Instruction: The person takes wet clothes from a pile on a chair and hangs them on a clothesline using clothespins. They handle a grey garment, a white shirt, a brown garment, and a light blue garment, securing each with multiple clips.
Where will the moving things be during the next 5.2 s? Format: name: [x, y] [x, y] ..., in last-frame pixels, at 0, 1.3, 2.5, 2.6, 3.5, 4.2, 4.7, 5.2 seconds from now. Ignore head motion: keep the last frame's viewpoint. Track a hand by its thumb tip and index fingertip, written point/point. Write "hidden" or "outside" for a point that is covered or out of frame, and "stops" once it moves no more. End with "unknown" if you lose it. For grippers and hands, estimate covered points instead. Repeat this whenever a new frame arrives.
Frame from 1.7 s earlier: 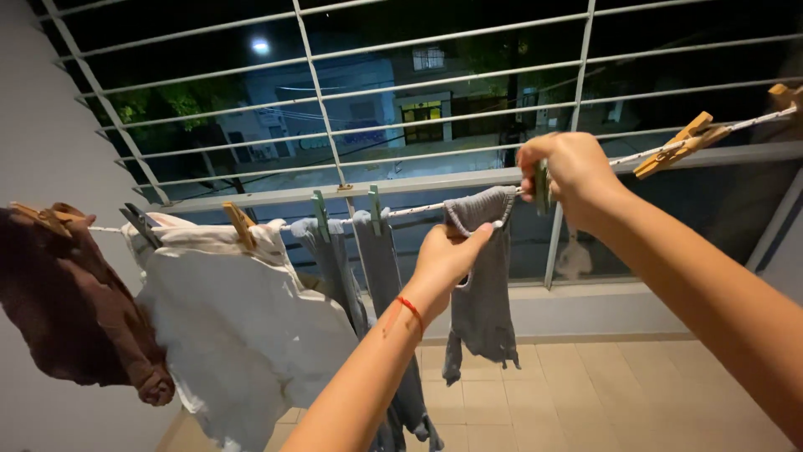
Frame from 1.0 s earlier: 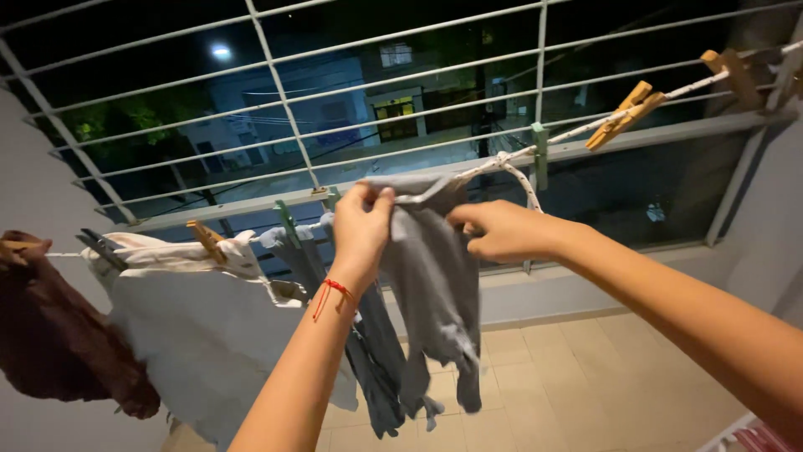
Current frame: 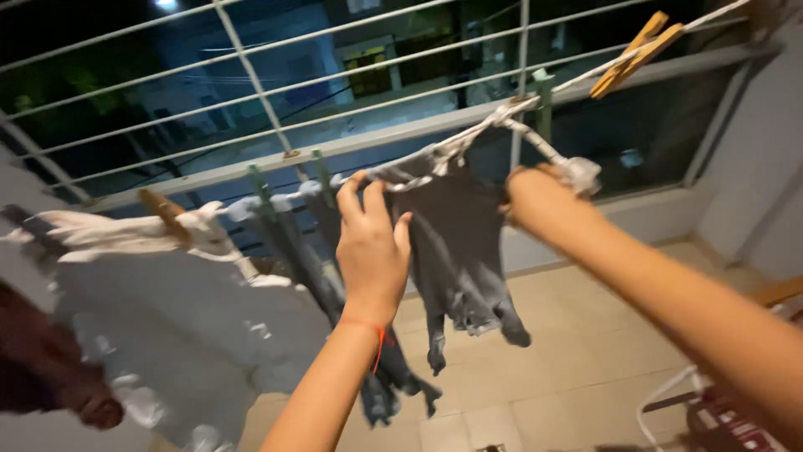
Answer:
small grey garment: [458, 251] hidden hidden hidden [729, 340] stops
light blue baby pants: hidden outside outside outside outside [604, 296] [553, 313] [584, 289]
grey-green plastic clothespin: [543, 104] [543, 104] [543, 104] [543, 104] [543, 104] [543, 104] [567, 138] [660, 189]
mint green patterned clothespin: hidden outside outside outside hidden hidden [576, 157] [617, 150]
left hand: [412, 222]/[384, 191] outside outside outside outside [537, 174]/[540, 173] [496, 172]/[502, 163] [502, 141]/[509, 134]
right hand: [500, 217]/[517, 200] outside outside outside outside [551, 118]/[553, 117] [552, 178]/[574, 191] [627, 231]/[634, 240]

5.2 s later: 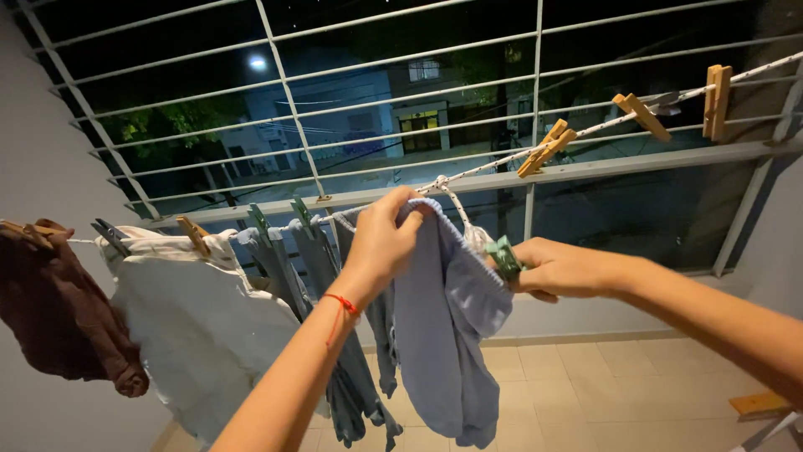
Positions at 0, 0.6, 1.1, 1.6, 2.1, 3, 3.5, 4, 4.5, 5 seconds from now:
light blue baby pants: [449, 320] [488, 299] [484, 239] [472, 226] [471, 247] [487, 264] [473, 260] [475, 267] [459, 250] [489, 218]
grey-green plastic clothespin: [504, 259] hidden hidden hidden [505, 98] [508, 148] [550, 90] [531, 88] [519, 147] [573, 70]
mint green patterned clothespin: [522, 228] [554, 225] [526, 146] [484, 117] hidden hidden hidden hidden hidden hidden
wooden clothespin: [543, 148] [543, 148] [543, 148] [543, 148] [543, 148] [535, 188] [534, 146] [543, 153] [560, 207] [600, 140]
left hand: [422, 214]/[428, 210] [423, 251]/[400, 251] [379, 186]/[388, 147] [383, 160]/[373, 140] [476, 212]/[467, 195] [491, 232]/[482, 211] [473, 189]/[468, 179] [470, 195]/[473, 190] [379, 212]/[362, 210] [375, 183]/[371, 184]
right hand: [507, 287]/[510, 295] [588, 214]/[535, 220] [547, 126]/[538, 118] [521, 104]/[500, 95] [508, 125]/[531, 134] [515, 179]/[524, 194] [524, 99]/[516, 125] [519, 112]/[523, 135] [509, 186]/[532, 191] [555, 120]/[582, 126]

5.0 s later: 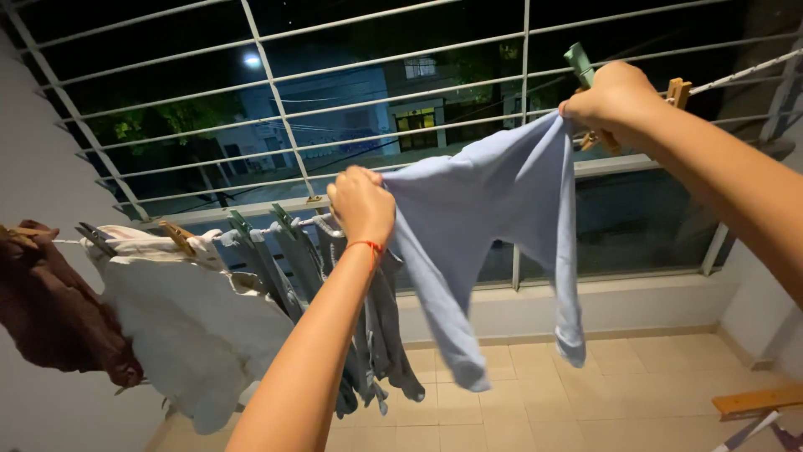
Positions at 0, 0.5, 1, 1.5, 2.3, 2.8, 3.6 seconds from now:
light blue baby pants: [489, 220] [494, 233] [505, 266] [503, 257] [498, 253] [497, 252] [494, 225]
grey-green plastic clothespin: [580, 65] [566, 87] [534, 102] [539, 116] [415, 200] [419, 199] [425, 197]
mint green patterned clothespin: hidden hidden hidden hidden [526, 135] [470, 157] hidden
wooden clothespin: [607, 141] [597, 156] [529, 163] [533, 176] [537, 158] [539, 147] [539, 147]
left hand: [371, 182]/[367, 184] [469, 176]/[465, 161] [502, 212]/[501, 201] [502, 211]/[496, 199] [412, 233]/[409, 221] [411, 239]/[406, 220] [542, 202]/[558, 174]
right hand: [560, 118]/[587, 124] [545, 118]/[580, 125] [514, 123]/[507, 136] [538, 137]/[525, 139] [447, 193]/[450, 185] [413, 203]/[420, 206] [665, 127]/[667, 127]

